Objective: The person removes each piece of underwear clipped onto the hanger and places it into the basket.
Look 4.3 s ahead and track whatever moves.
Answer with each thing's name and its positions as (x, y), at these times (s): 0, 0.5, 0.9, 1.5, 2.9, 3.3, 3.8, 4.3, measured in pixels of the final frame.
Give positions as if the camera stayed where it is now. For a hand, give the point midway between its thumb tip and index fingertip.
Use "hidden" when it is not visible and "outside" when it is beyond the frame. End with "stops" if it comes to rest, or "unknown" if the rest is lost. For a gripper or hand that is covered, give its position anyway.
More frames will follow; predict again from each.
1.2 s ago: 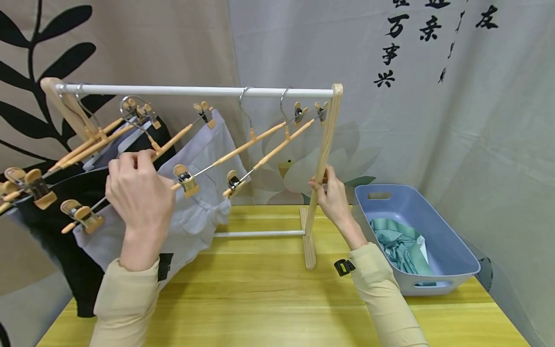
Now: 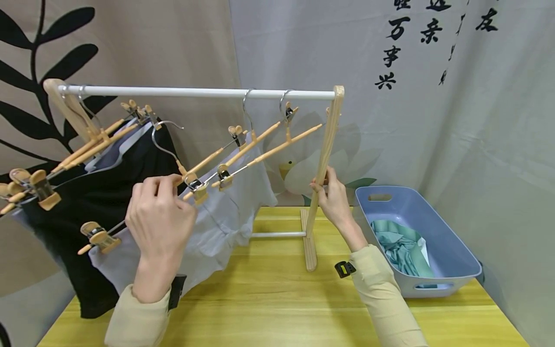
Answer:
wooden clip hanger: (180, 178) (188, 188) (197, 196) (212, 202) (235, 210) (242, 213) (246, 218) (247, 220)
light gray underwear: (201, 226) (210, 233) (219, 237) (230, 241) (247, 248) (253, 254) (256, 258) (256, 260)
left hand: (165, 187) (177, 197) (185, 202) (196, 214) (221, 216) (225, 220) (227, 223) (229, 223)
right hand: (309, 176) (309, 176) (309, 176) (308, 176) (319, 172) (317, 178) (307, 189) (309, 191)

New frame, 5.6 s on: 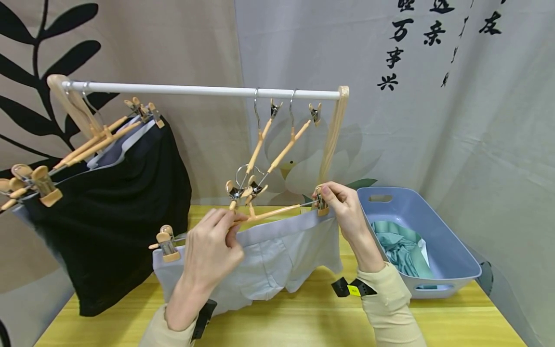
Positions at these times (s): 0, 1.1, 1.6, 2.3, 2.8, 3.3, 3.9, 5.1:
wooden clip hanger: (251, 219) (251, 219) (251, 219) (253, 220) (252, 221) (252, 221) (262, 220) (268, 222)
light gray underwear: (258, 260) (259, 260) (258, 261) (228, 301) (224, 304) (224, 303) (226, 304) (231, 305)
left hand: (232, 224) (232, 225) (232, 224) (233, 225) (232, 225) (234, 225) (244, 224) (232, 219)
right hand: (312, 191) (312, 192) (312, 191) (315, 192) (311, 193) (302, 193) (267, 214) (271, 219)

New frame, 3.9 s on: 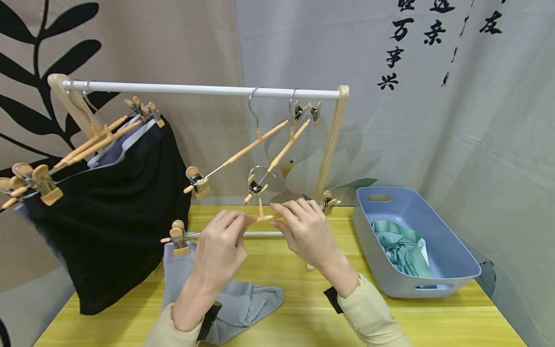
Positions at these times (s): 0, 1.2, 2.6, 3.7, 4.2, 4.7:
wooden clip hanger: (261, 219) (267, 221) (275, 218) stops
left hand: (243, 224) (231, 218) (202, 222) stops
right hand: (266, 213) (270, 219) (277, 216) stops

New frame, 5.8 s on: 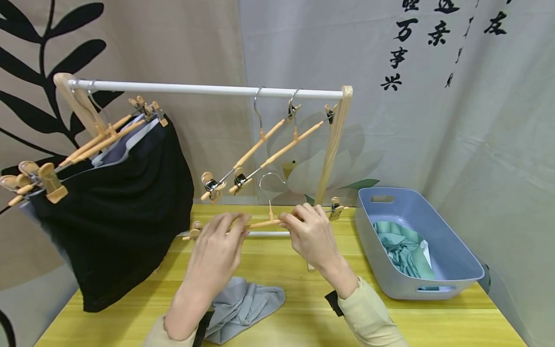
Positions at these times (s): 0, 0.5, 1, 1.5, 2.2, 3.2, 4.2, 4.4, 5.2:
wooden clip hanger: (271, 223) (269, 224) (259, 223) (256, 222) (253, 222) (247, 220) stops
light gray underwear: (239, 307) (239, 307) (239, 307) (230, 314) (236, 308) (378, 215) (408, 247) stops
left hand: (242, 224) (251, 228) (240, 227) (237, 225) (234, 225) (227, 225) stops
right hand: (274, 220) (272, 222) (259, 238) (207, 314) (235, 292) (392, 210) (419, 217) (410, 211) (353, 193)

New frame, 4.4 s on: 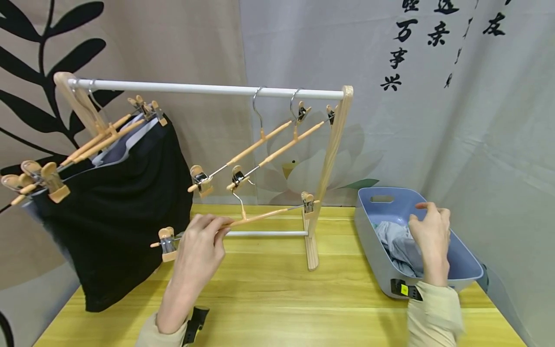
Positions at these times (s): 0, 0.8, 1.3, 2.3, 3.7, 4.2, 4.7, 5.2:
wooden clip hanger: (244, 220) (243, 220) (243, 219) (239, 216) (192, 168) (190, 149) (195, 139) (202, 134)
left hand: (225, 225) (223, 225) (223, 225) (220, 220) (171, 170) (163, 153) (169, 141) (176, 137)
right hand: (410, 211) (353, 193) (320, 186) (313, 187) stops

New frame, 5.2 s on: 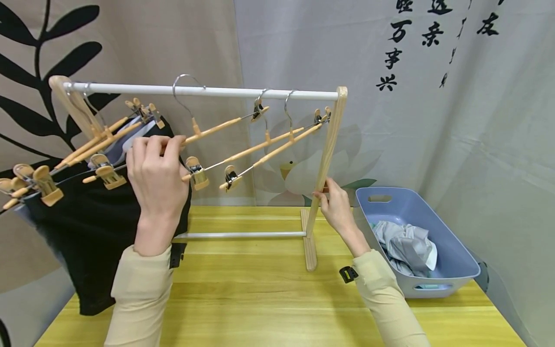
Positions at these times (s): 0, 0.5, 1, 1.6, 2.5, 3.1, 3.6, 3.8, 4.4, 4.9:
wooden clip hanger: (198, 136) (205, 136) (207, 139) (219, 143) (250, 145) (242, 142) stops
left hand: (171, 139) (177, 140) (181, 143) (198, 148) (231, 160) (245, 183) (226, 190) (214, 183) (167, 162) (118, 134)

